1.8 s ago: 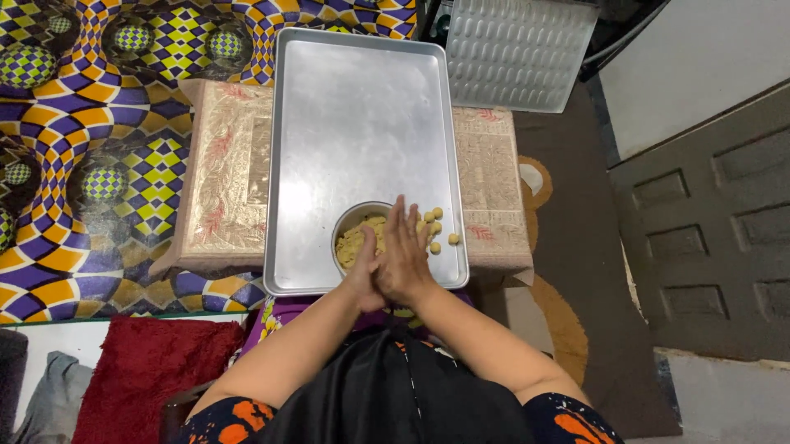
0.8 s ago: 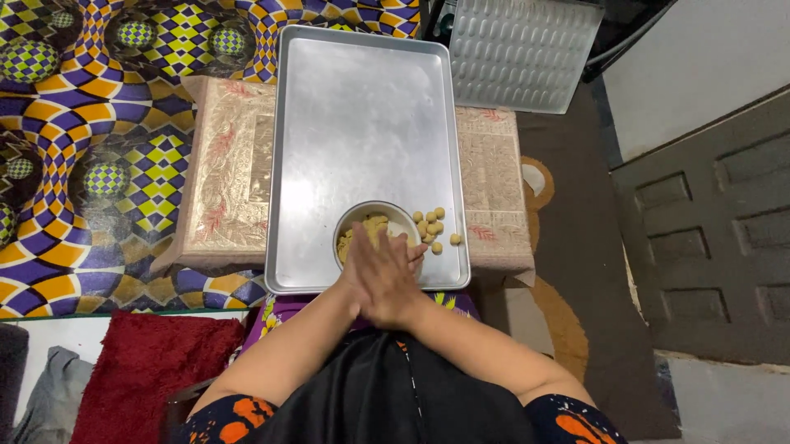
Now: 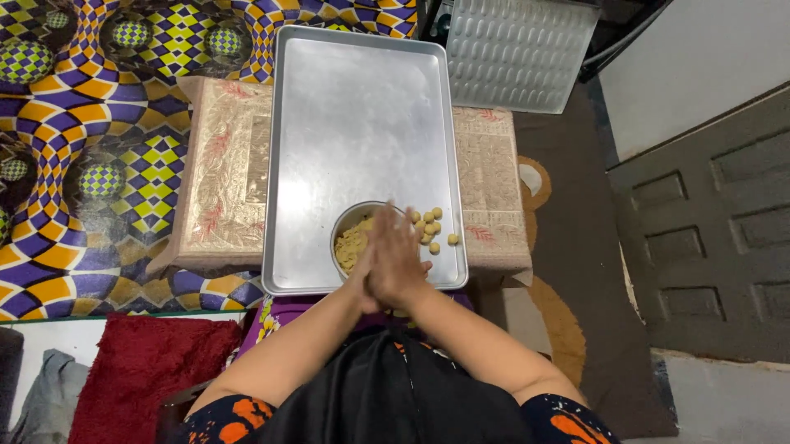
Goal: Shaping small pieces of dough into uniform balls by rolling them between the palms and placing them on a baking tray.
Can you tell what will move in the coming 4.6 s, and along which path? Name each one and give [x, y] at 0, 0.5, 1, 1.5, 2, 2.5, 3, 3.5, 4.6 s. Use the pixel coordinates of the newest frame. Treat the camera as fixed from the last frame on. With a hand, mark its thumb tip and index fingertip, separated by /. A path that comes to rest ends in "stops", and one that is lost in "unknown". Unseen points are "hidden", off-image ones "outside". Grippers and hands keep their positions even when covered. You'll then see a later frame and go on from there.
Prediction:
small yellow dough ball: hidden hidden [398, 248] [391, 248] [384, 249] [377, 249] [374, 252] [370, 255] hidden
left hand: [360, 225]/[415, 238] [345, 216]/[397, 229] [357, 213]/[376, 226] [349, 225]/[349, 224] [353, 230]/[349, 228] [366, 217]/[381, 232] [376, 224]/[394, 233] [354, 215]/[396, 225] [349, 229]/[387, 222]
right hand: [369, 262]/[375, 213] [355, 275]/[359, 231] [401, 253]/[401, 237] [376, 277]/[373, 241] [372, 264]/[375, 257] [388, 247]/[385, 246] [383, 258]/[375, 256] [399, 246]/[400, 239] [368, 263]/[390, 213]

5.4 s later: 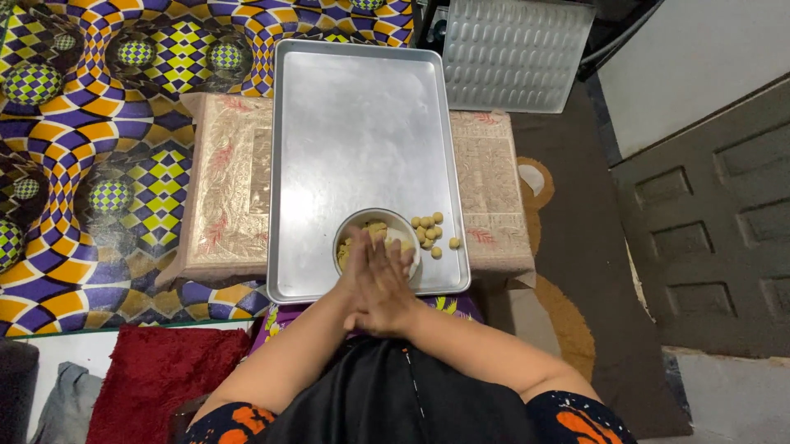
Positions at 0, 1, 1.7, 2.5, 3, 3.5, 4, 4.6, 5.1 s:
small yellow dough ball: hidden [387, 269] hidden hidden hidden hidden [374, 281] [352, 258] [357, 262]
left hand: [347, 224]/[391, 228] [344, 221]/[403, 225] [362, 233]/[386, 228] [352, 233]/[405, 243] [341, 223]/[405, 232] [344, 231]/[395, 229] [350, 224]/[388, 228] [311, 215]/[370, 212] [325, 218]/[376, 214]
right hand: [343, 317]/[366, 238] [371, 266]/[395, 215] [351, 310]/[366, 234] [359, 277]/[380, 215] [363, 280]/[368, 222] [349, 312]/[351, 244] [365, 285]/[368, 228] [394, 281]/[391, 271] [397, 262]/[398, 251]

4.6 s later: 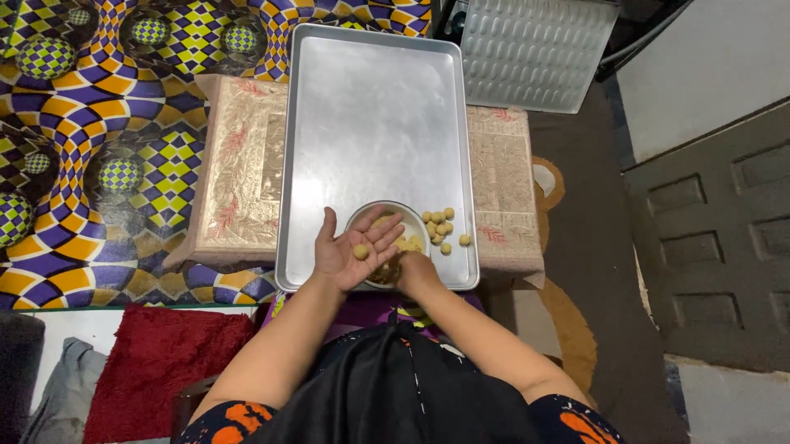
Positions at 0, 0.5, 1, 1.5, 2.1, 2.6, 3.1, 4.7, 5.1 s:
left hand: [321, 206]/[379, 206] [335, 210]/[385, 208] [360, 213]/[394, 214] [357, 209]/[407, 219] [353, 219]/[423, 238] [362, 232]/[410, 243] [362, 227]/[419, 248] [347, 221]/[403, 233] [359, 229]/[409, 230]
right hand: [399, 275]/[396, 265] [403, 257]/[404, 246] [370, 261]/[370, 255] [358, 276]/[364, 222] [376, 267]/[404, 209] [372, 257]/[405, 202] [370, 262]/[389, 210] [363, 306]/[369, 243] [363, 289]/[369, 241]

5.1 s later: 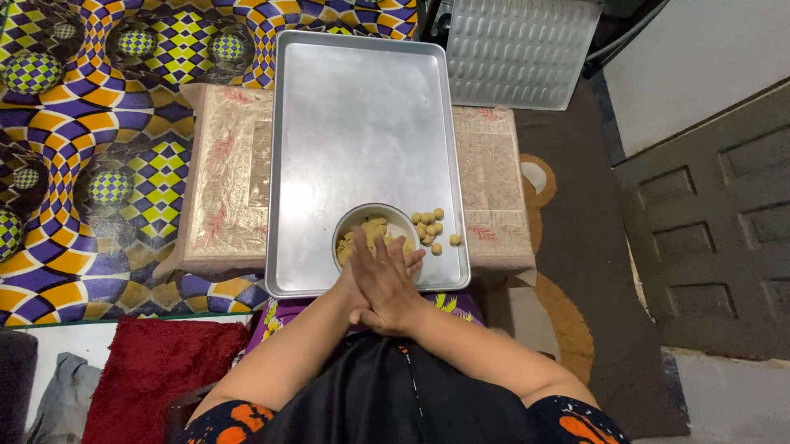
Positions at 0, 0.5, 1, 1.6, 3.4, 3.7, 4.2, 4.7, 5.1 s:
left hand: [352, 233]/[403, 232] [340, 218]/[411, 234] [346, 227]/[392, 238] [363, 249]/[403, 244] [350, 225]/[407, 245] [355, 236]/[384, 239] [340, 226]/[387, 231] [340, 223]/[404, 234] [341, 220]/[397, 223]
right hand: [358, 292]/[362, 244] [388, 262]/[389, 206] [370, 268]/[384, 221] [369, 264]/[394, 207] [361, 278]/[381, 225] [361, 280]/[370, 230] [357, 305]/[362, 239] [367, 276]/[381, 226] [361, 304]/[378, 232]

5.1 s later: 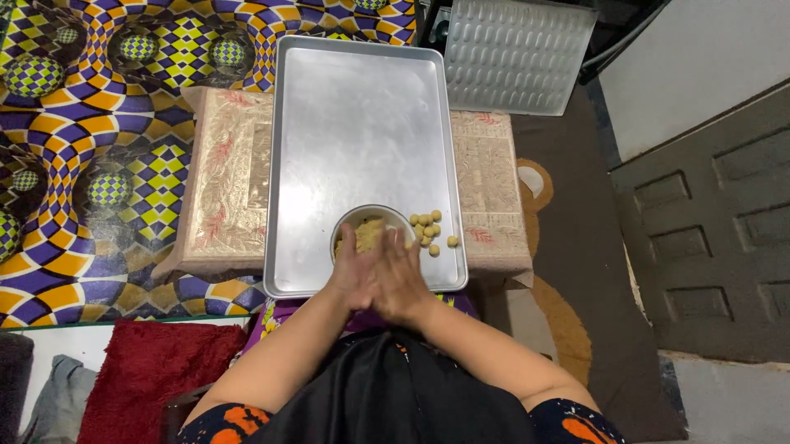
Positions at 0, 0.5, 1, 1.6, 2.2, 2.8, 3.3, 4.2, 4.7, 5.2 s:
left hand: [340, 221]/[396, 224] [337, 218]/[406, 224] [340, 218]/[405, 220] [351, 229]/[400, 236] [349, 225]/[402, 232] [347, 232]/[398, 244] [353, 220]/[412, 233] [347, 234]/[403, 251] stops
right hand: [360, 305]/[378, 233] [366, 286]/[388, 227] [373, 269]/[390, 219] [362, 268]/[384, 212] [350, 295]/[358, 233] [368, 269]/[383, 218] [367, 267]/[384, 213] [374, 269]/[385, 221] stops

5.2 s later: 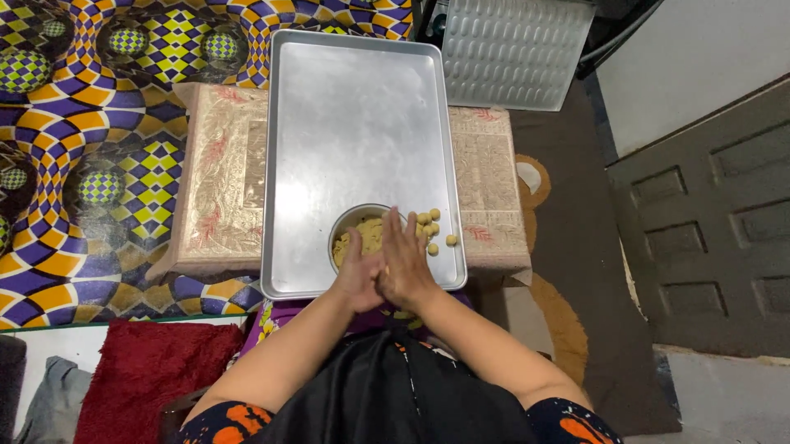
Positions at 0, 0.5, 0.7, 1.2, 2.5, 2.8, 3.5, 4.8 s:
left hand: [341, 231]/[404, 247] [340, 227]/[408, 243] [354, 231]/[395, 233] [347, 247]/[393, 228] [337, 226]/[348, 228] [341, 227]/[349, 229] [346, 227]/[352, 227] [374, 231]/[393, 236]
right hand: [373, 269]/[380, 218] [368, 268]/[380, 217] [350, 299]/[354, 236] [343, 297]/[354, 231] [374, 288]/[367, 244] [372, 280]/[368, 250] [393, 248]/[388, 240] [371, 269]/[368, 269]

